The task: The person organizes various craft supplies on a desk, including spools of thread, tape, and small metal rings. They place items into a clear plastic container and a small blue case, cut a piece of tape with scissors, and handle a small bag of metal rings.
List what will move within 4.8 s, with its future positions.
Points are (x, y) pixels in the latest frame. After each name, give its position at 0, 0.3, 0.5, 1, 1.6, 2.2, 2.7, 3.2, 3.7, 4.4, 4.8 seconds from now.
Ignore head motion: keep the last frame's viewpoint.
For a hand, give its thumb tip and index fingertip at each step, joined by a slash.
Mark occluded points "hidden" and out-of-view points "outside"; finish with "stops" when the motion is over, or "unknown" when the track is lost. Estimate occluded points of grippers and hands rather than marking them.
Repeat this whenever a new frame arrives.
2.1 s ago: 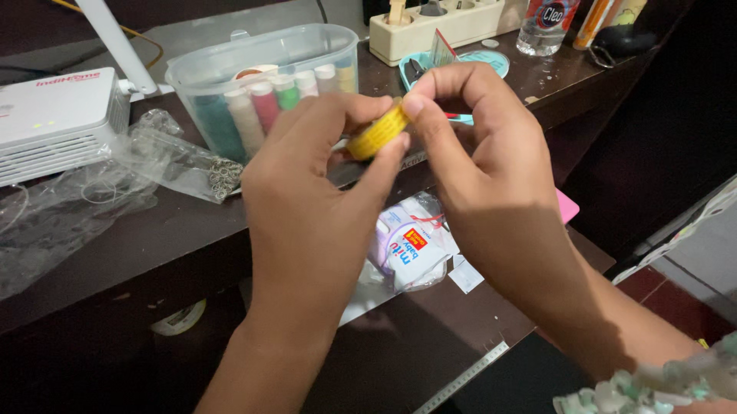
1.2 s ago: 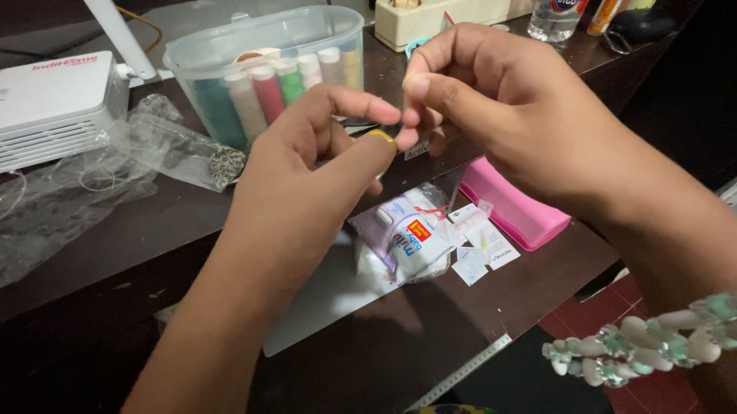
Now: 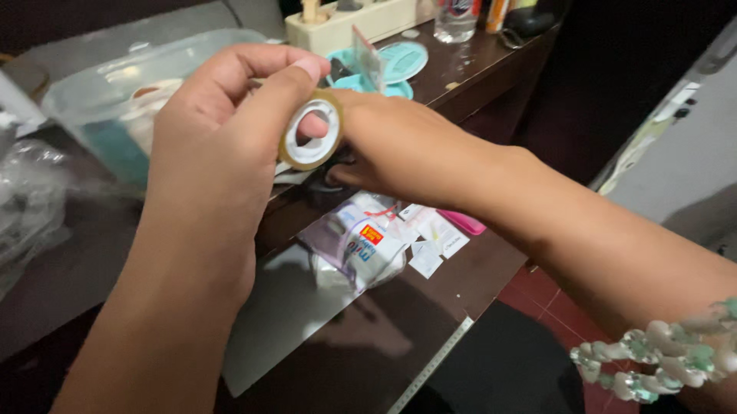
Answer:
yellow tape roll: (312, 131) (354, 102) (447, 98) (613, 182) (658, 182) (674, 166) (656, 224) (655, 219) (627, 165) (599, 164) (625, 179)
black-handled scissors: (313, 178) (428, 153) (558, 134) outside outside outside outside outside outside outside outside
left hand: (303, 71)/(313, 69) (346, 40)/(357, 44) (437, 39)/(427, 39) (616, 124)/(623, 142) (657, 115)/(675, 141) (716, 182)/(673, 148) (712, 187)/(687, 196) (723, 180)/(703, 166) (666, 113)/(668, 116) (648, 122)/(655, 137) (688, 162)/(678, 148)
right hand: (334, 175)/(306, 119) (432, 178)/(403, 124) (568, 177)/(548, 139) (669, 141)/(668, 88) (714, 133)/(729, 80) (720, 141)/outside outside outside outside/(707, 254) outside/(716, 312) outside/(699, 304)

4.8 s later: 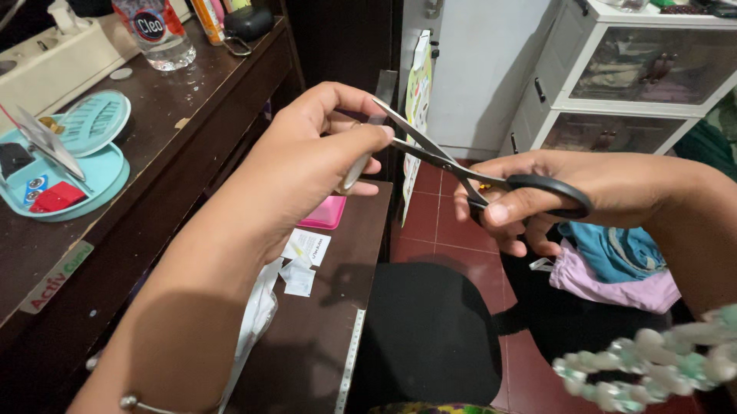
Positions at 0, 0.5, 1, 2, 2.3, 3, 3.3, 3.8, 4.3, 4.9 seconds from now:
yellow tape roll: (355, 168) (356, 159) (351, 163) (178, 156) (116, 154) stops
black-handled scissors: (466, 175) (470, 167) (464, 162) (193, 100) (157, 106) (100, 178) stops
piece of clear tape: hidden hidden (384, 88) (157, 23) (83, 43) outside outside outside hidden hidden
left hand: (389, 133)/(385, 119) (398, 155)/(391, 116) (394, 155)/(381, 113) (210, 127)/(152, 26) (131, 100)/(105, 51) outside outside outside unknown
right hand: (486, 213)/(475, 218) (484, 207)/(483, 210) (485, 209)/(488, 207) (268, 107)/(274, 75) (248, 110)/(238, 82) (168, 76)/(151, 66) outside outside unknown

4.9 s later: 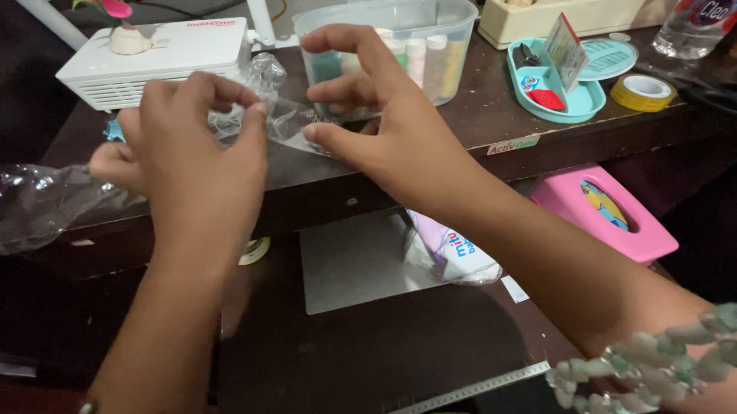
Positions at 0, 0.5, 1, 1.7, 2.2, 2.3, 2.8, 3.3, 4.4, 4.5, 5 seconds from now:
small clear bag of metal rings: (294, 124) (397, 111) (596, 91) outside outside outside hidden hidden hidden hidden hidden
left hand: (263, 110)/(248, 112) (386, 32)/(401, 16) (608, 151)/(603, 109) outside outside outside unknown
right hand: (309, 142)/(313, 48) (445, 63)/outside (676, 68)/outside outside unknown

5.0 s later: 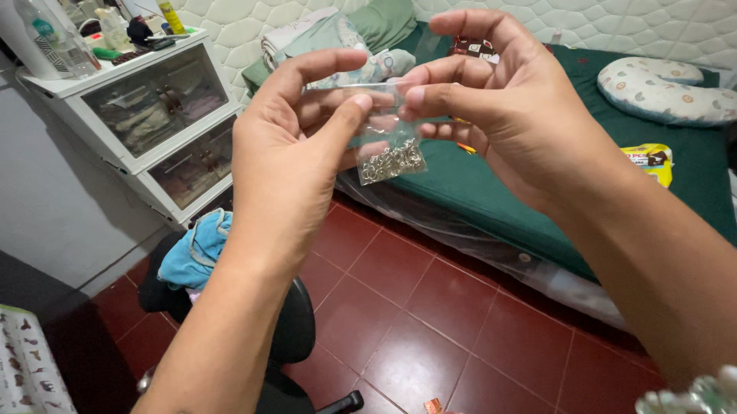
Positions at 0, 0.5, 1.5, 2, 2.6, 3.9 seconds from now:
small clear bag of metal rings: (386, 136) (399, 129) (386, 160) (381, 154) (395, 149) (378, 152)
left hand: (362, 98)/(360, 60) (361, 101)/(366, 86) (356, 136)/(376, 126) (359, 127)/(351, 97) (361, 134)/(361, 118) (352, 137)/(355, 123)
right hand: (424, 93)/(436, 24) (429, 82)/(444, 14) (421, 118)/(427, 78) (417, 121)/(424, 69) (423, 111)/(442, 64) (410, 129)/(425, 70)

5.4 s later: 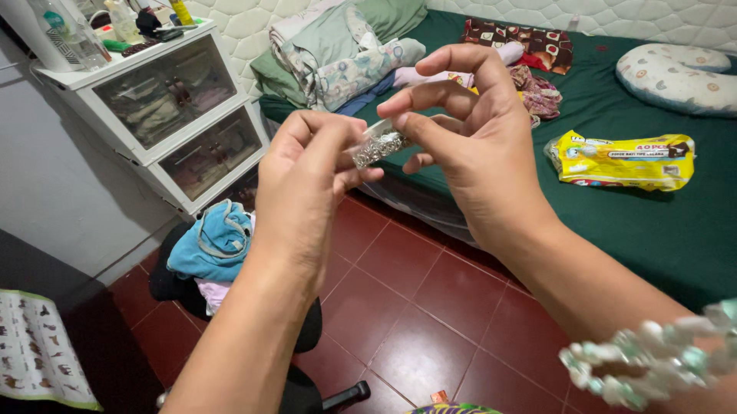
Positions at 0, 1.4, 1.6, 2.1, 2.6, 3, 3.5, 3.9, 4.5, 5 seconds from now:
small clear bag of metal rings: (379, 143) (370, 127) (373, 129) (382, 136) (376, 126) (362, 124) (323, 164) (67, 270) hidden hidden
left hand: (344, 124)/(348, 132) (359, 124)/(351, 112) (356, 127)/(344, 116) (357, 143)/(368, 123) (355, 139)/(355, 116) (340, 129)/(340, 110) (296, 168)/(308, 155) (4, 302)/(54, 277) unknown
right hand: (404, 118)/(428, 68) (386, 120)/(379, 106) (385, 126)/(376, 111) (388, 129)/(379, 104) (382, 124)/(389, 111) (374, 146)/(382, 106) (340, 176)/(334, 125) (84, 272)/(36, 232) unknown

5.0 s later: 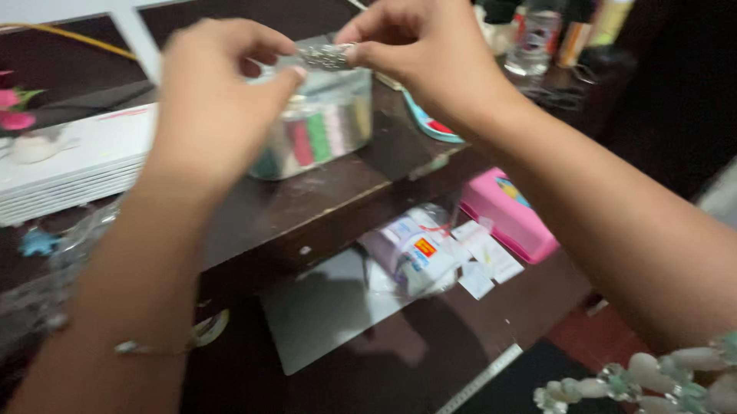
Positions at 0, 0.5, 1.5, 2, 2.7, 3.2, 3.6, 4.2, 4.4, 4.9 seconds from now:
yellow tape roll: hidden hidden (504, 100) (455, 61) (312, 14) hidden hidden hidden hidden hidden
small clear bag of metal rings: (326, 56) (323, 73) hidden hidden hidden hidden hidden hidden hidden hidden
small light blue lidded case: (432, 118) (432, 118) (432, 118) (432, 118) (432, 118) (432, 118) (432, 118) (436, 96) (440, 97) (465, 96)
left hand: (304, 67)/(293, 48) (307, 85)/(283, 74) (298, 99)/(284, 79) (297, 95)/(294, 72) (301, 98)/(301, 77) (305, 94)/(300, 68) (300, 93)/(294, 54) (310, 98)/(297, 84) (315, 94)/(295, 75) (467, 105)/(453, 51)
right hand: (348, 56)/(345, 47) (348, 69)/(336, 61) (495, 103)/(511, 84) (436, 70)/(453, 43) (298, 9)/(300, 10) (298, 68)/(300, 67) (309, 69)/(303, 78) (468, 58)/(466, 51) (465, 45)/(472, 43) (473, 78)/(472, 65)

